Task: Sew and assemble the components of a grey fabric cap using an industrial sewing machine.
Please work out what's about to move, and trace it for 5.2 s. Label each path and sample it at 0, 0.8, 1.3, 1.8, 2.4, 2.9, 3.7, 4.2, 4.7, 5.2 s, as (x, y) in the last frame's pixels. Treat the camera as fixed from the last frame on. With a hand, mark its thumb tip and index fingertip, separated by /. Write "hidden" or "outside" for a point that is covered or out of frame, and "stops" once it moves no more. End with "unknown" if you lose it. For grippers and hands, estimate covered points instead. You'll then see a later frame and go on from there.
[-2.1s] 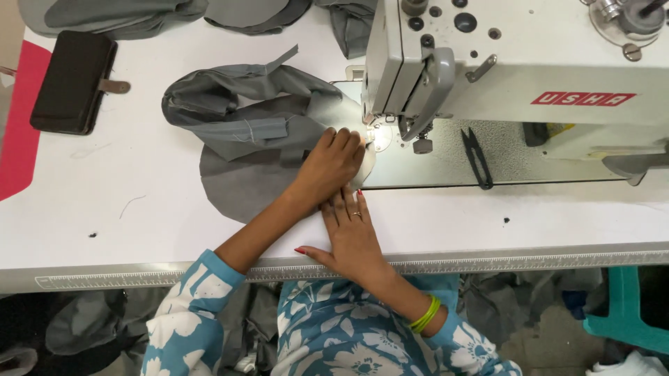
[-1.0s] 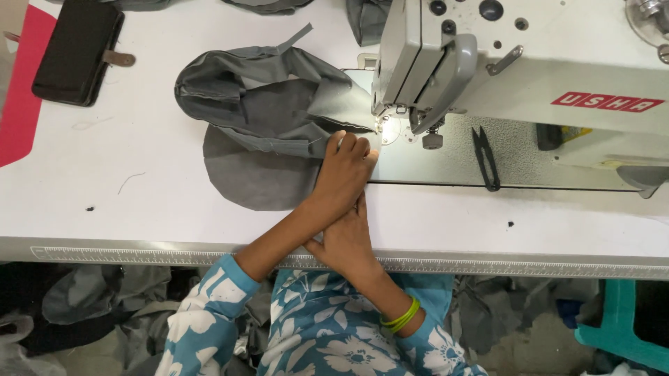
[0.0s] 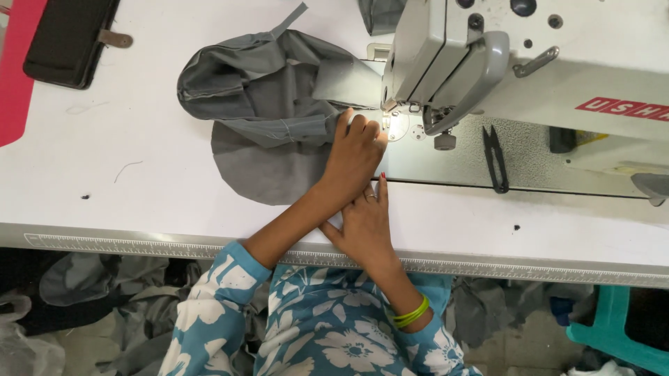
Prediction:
grey fabric cap: (277, 115) (284, 119) (291, 117) (295, 121) (298, 122) (298, 124) (291, 115) (287, 124) (307, 118) (311, 131)
left hand: (375, 148)/(376, 142) (370, 158)/(367, 154) (373, 149)/(370, 147) (380, 148)/(377, 146) (311, 123)/(318, 93) (255, 139)/(236, 81) (287, 123)/(251, 91) (222, 106)/(218, 89) (333, 126)/(326, 108) (280, 143)/(265, 143)
right hand: (320, 221)/(337, 185) (324, 218)/(343, 183) (332, 210)/(351, 178) (345, 203)/(362, 176) (342, 202)/(367, 162) (266, 260)/(272, 211) (302, 108)/(293, 86) (284, 131)/(290, 119) (289, 160)/(281, 146) (300, 139)/(282, 128)

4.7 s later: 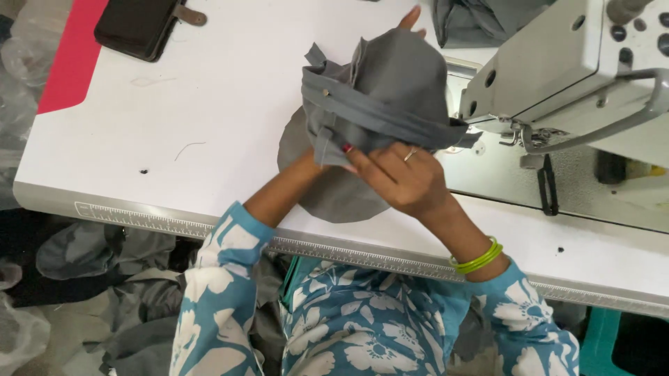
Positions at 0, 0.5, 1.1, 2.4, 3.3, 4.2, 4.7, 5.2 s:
grey fabric cap: (370, 120) (374, 134) (366, 134) (364, 132) (366, 141) stops
left hand: (383, 131)/(381, 113) (335, 140)/(323, 138) (275, 184)/(282, 176) (275, 182)/(281, 174) (302, 216)/(315, 202) (322, 227)/(326, 213) (324, 196)/(322, 194) (327, 200)/(332, 194)
right hand: (357, 159)/(355, 144) (365, 140)/(354, 127) (346, 215)/(332, 199) (318, 223)/(319, 206) (354, 214)/(352, 206) (354, 227)/(354, 218) (378, 205)/(382, 198) (379, 209)/(383, 203)

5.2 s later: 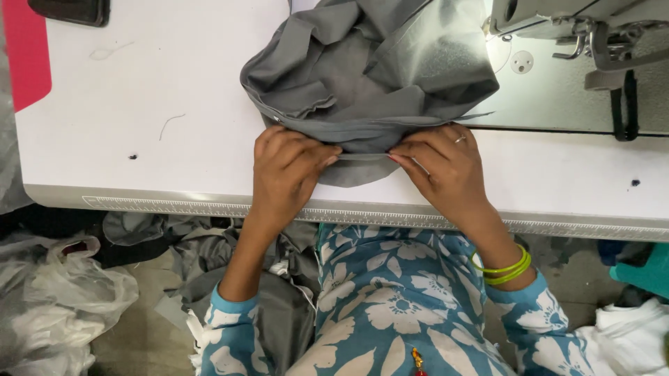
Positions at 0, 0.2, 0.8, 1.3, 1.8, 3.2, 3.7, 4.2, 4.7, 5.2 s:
grey fabric cap: (369, 79) (373, 76) (369, 73) (371, 65) (366, 80) (379, 77) (374, 78) stops
left hand: (330, 158)/(334, 150) (362, 174)/(360, 156) (349, 157)/(363, 143) (355, 173)/(371, 154) (277, 171)/(270, 146) (288, 169)/(294, 155) (293, 184)/(303, 160) (302, 180)/(310, 162) (299, 181)/(306, 163) (331, 199)/(350, 174)
right hand: (393, 158)/(398, 151) (393, 155)/(395, 149) (452, 127)/(465, 93) (460, 109)/(456, 100) (355, 183)/(342, 170) (351, 183)/(338, 171) (340, 182)/(336, 172) (359, 180)/(353, 170) (359, 192)/(350, 175) (391, 192)/(389, 174)

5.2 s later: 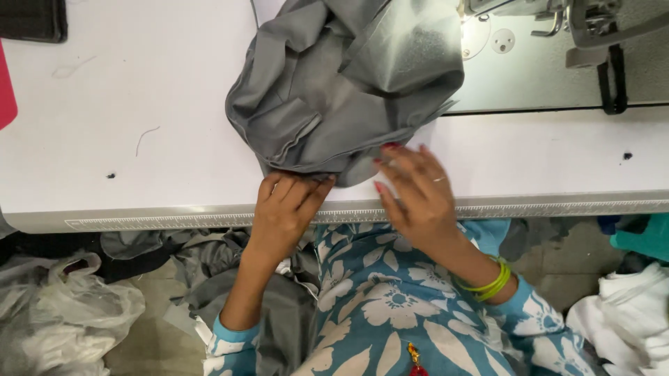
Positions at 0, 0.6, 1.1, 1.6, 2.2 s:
right hand: (375, 189)/(372, 171) (354, 137)/(362, 92) (438, 105)/(429, 96) (418, 140)/(399, 132) (360, 195)/(359, 181)

